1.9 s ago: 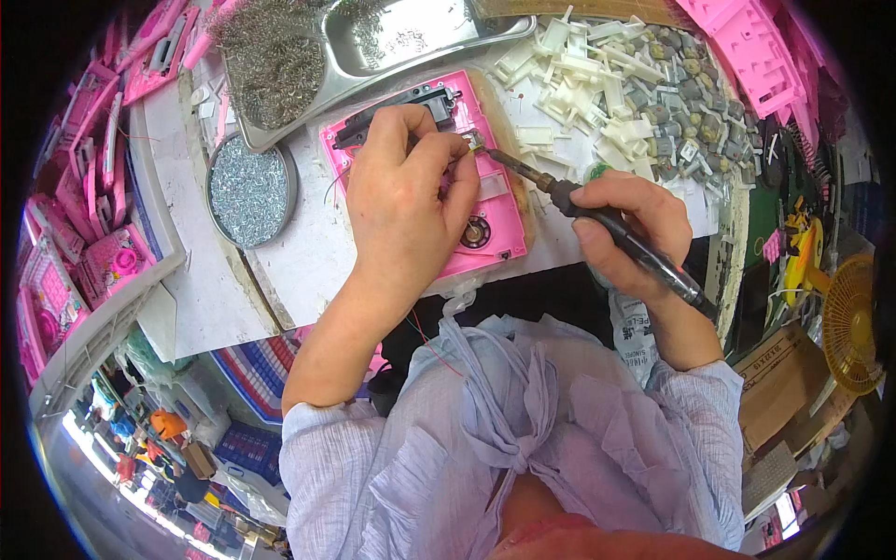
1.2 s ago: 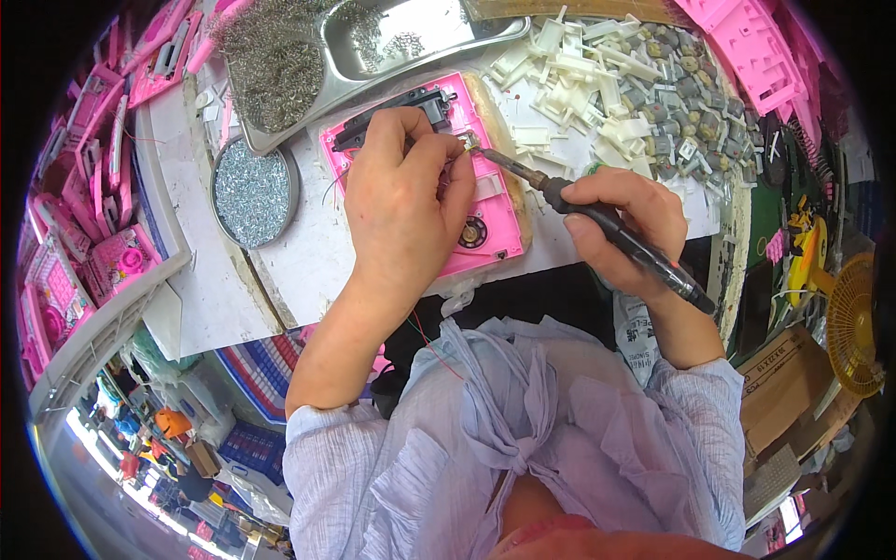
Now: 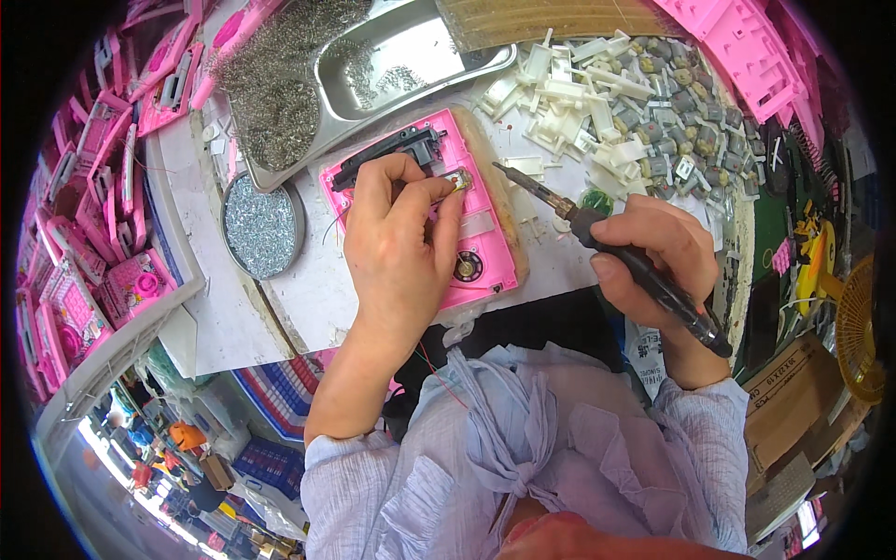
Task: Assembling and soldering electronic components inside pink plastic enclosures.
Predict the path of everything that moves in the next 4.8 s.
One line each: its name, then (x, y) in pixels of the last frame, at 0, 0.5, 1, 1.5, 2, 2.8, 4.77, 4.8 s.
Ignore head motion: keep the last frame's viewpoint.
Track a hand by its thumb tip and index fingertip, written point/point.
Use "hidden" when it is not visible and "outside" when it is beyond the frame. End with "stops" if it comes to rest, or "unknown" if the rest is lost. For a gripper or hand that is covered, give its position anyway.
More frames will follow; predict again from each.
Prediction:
black soldering iron: (610, 244) (586, 240) (576, 236) (582, 235) (596, 233) (588, 214) (518, 243) (518, 242)
thin red wire: (333, 223) (333, 223) (333, 223) (333, 223) (333, 223) hidden (398, 183) (398, 183)
left hand: (451, 199)/(444, 189) (452, 188)/(439, 184) (452, 187)/(440, 184) (455, 187)/(436, 189) (456, 189)/(438, 188) (358, 200)/(354, 187) (397, 195)/(387, 196) (397, 195)/(386, 197)
right hand: (589, 253)/(602, 224) (558, 243)/(562, 218) (550, 242)/(553, 217) (556, 243)/(561, 213) (569, 243)/(577, 213) (572, 231)/(582, 186) (501, 245)/(488, 221) (500, 245)/(486, 221)

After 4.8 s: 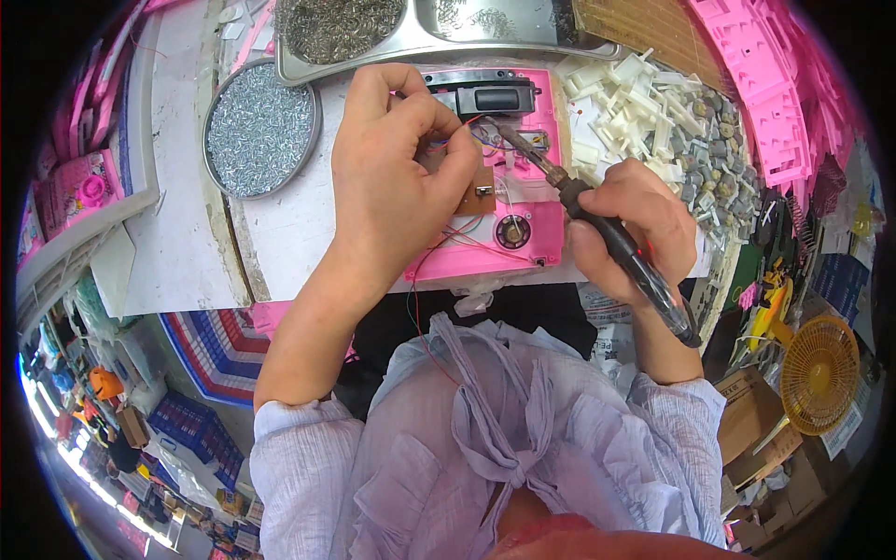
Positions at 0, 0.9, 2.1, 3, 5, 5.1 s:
black soldering iron: (599, 221) (604, 222) (612, 221) (595, 211) (681, 236) (681, 234)
thin red wire: (469, 122) (469, 120) (466, 122) (466, 121) (417, 111) (417, 111)
left hand: (460, 134)/(448, 132) (459, 135)/(451, 132) (455, 133)/(448, 127) (463, 131)/(449, 124) (501, 205)/(519, 190) (496, 209)/(518, 194)
right hand: (567, 219)/(585, 190) (575, 217)/(591, 192) (582, 217)/(597, 192) (565, 201)/(572, 181) (659, 230)/(682, 207) (659, 229)/(682, 206)

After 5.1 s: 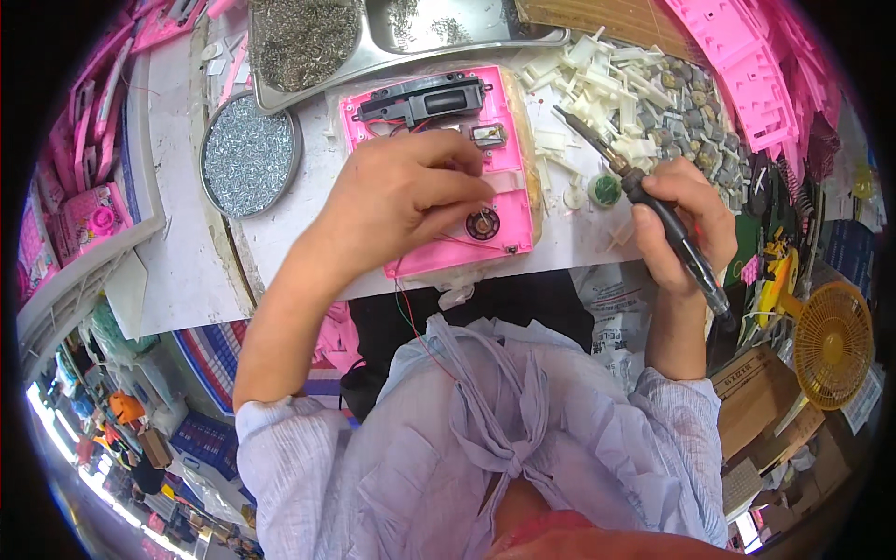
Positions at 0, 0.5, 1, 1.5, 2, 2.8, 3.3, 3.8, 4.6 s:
black soldering iron: (650, 206) (643, 211) (609, 242) (601, 238) (623, 234) (630, 233) (606, 240) (603, 237) (713, 268)
left hand: (467, 204)/(485, 188) (467, 195)/(474, 184) (456, 212)/(458, 200) (461, 213)/(465, 200) (462, 215)/(465, 200) (461, 207)/(471, 192) (457, 212)/(468, 195) (463, 214)/(468, 194) (427, 216)/(449, 194)
right hand: (628, 205)/(646, 177) (624, 217)/(639, 188) (586, 251)/(586, 224) (573, 246)/(570, 219) (603, 245)/(604, 214) (611, 242)/(613, 208) (584, 250)/(582, 222) (586, 250)/(583, 220) (712, 272)/(719, 243)

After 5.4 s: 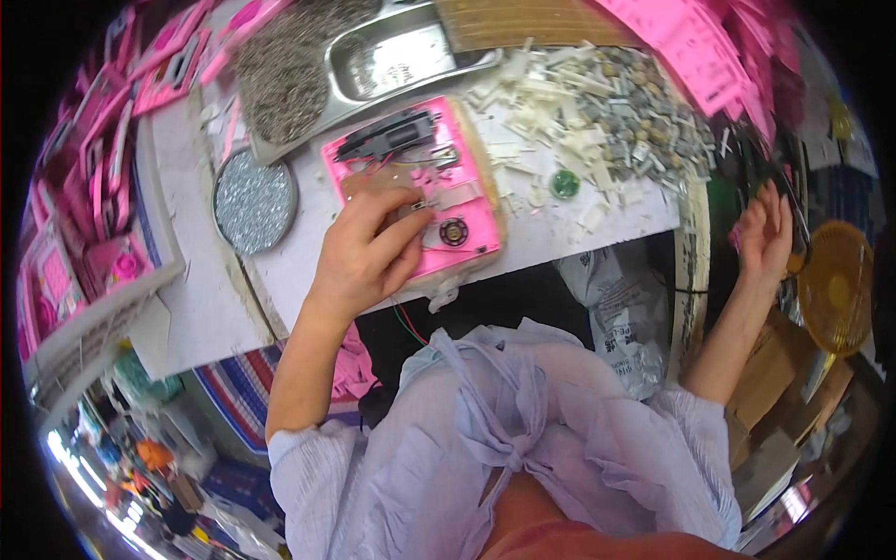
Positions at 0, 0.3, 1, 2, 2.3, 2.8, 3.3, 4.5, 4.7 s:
pink plastic back cover: (679, 45) (679, 45) (679, 45) (679, 45) (679, 45) (679, 45) (670, 6) (682, 17) (686, 17)
left hand: (411, 236)/(427, 215) (413, 210)/(420, 187) (429, 182)/(431, 165) (450, 157)/(442, 148) (455, 149)/(447, 140) (447, 139)/(446, 127) (452, 134)/(434, 113) (468, 213)/(463, 162) (467, 220)/(460, 166)
right hand: (777, 196)/(768, 177) (539, 158)/(538, 149) (465, 149)/(485, 149) (479, 148)/(497, 148) (486, 145)/(494, 149) (474, 152)/(487, 142) (606, 20)/outside (626, 11)/(640, 6) (629, 10)/(641, 4)

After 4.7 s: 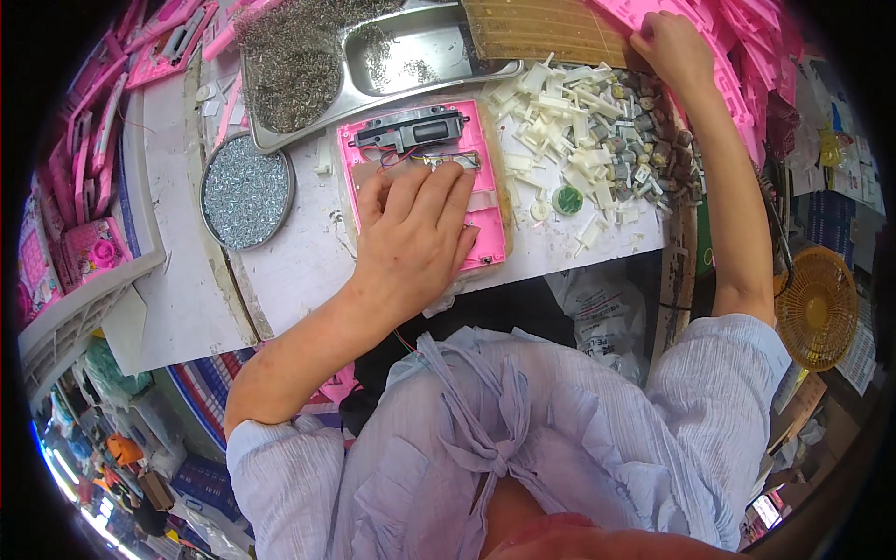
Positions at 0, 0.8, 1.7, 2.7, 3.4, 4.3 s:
pink plastic back cover: (696, 49) (727, 89) (435, 188) (419, 193) stops
left hand: (468, 229)/(467, 174) (461, 228)/(474, 179) (398, 211)/(350, 131) (363, 234)/(341, 194) (235, 199)/(232, 197) (224, 194)/(231, 208)
right hand: (641, 35)/(652, 30) (775, 151)/(761, 123) (503, 239)/(522, 168) (481, 226)/(467, 177) (257, 165)/(263, 156) (492, 74)/(497, 104)

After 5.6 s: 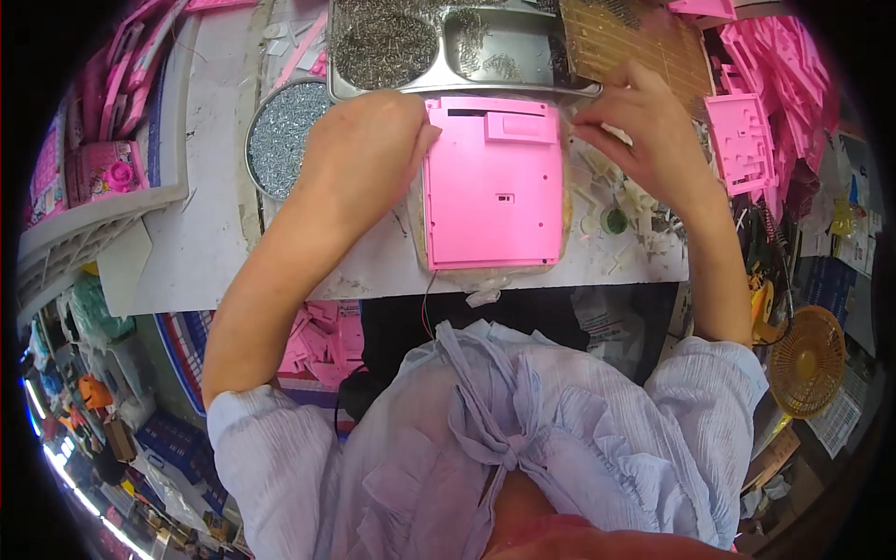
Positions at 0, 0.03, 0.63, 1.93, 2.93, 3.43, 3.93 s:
grey electric screwdriver: hidden hidden hidden hidden (758, 161) (767, 334) (736, 299)
left hand: (429, 130)/(407, 127) (431, 130)/(407, 127) (478, 173)/(469, 162) (266, 133)/(261, 130) (407, 205)/(393, 201) (503, 257)/(496, 254) (468, 220)/(446, 229)
right hand: (581, 131)/(585, 116) (583, 140)/(587, 125) (551, 184)/(548, 166) unknown

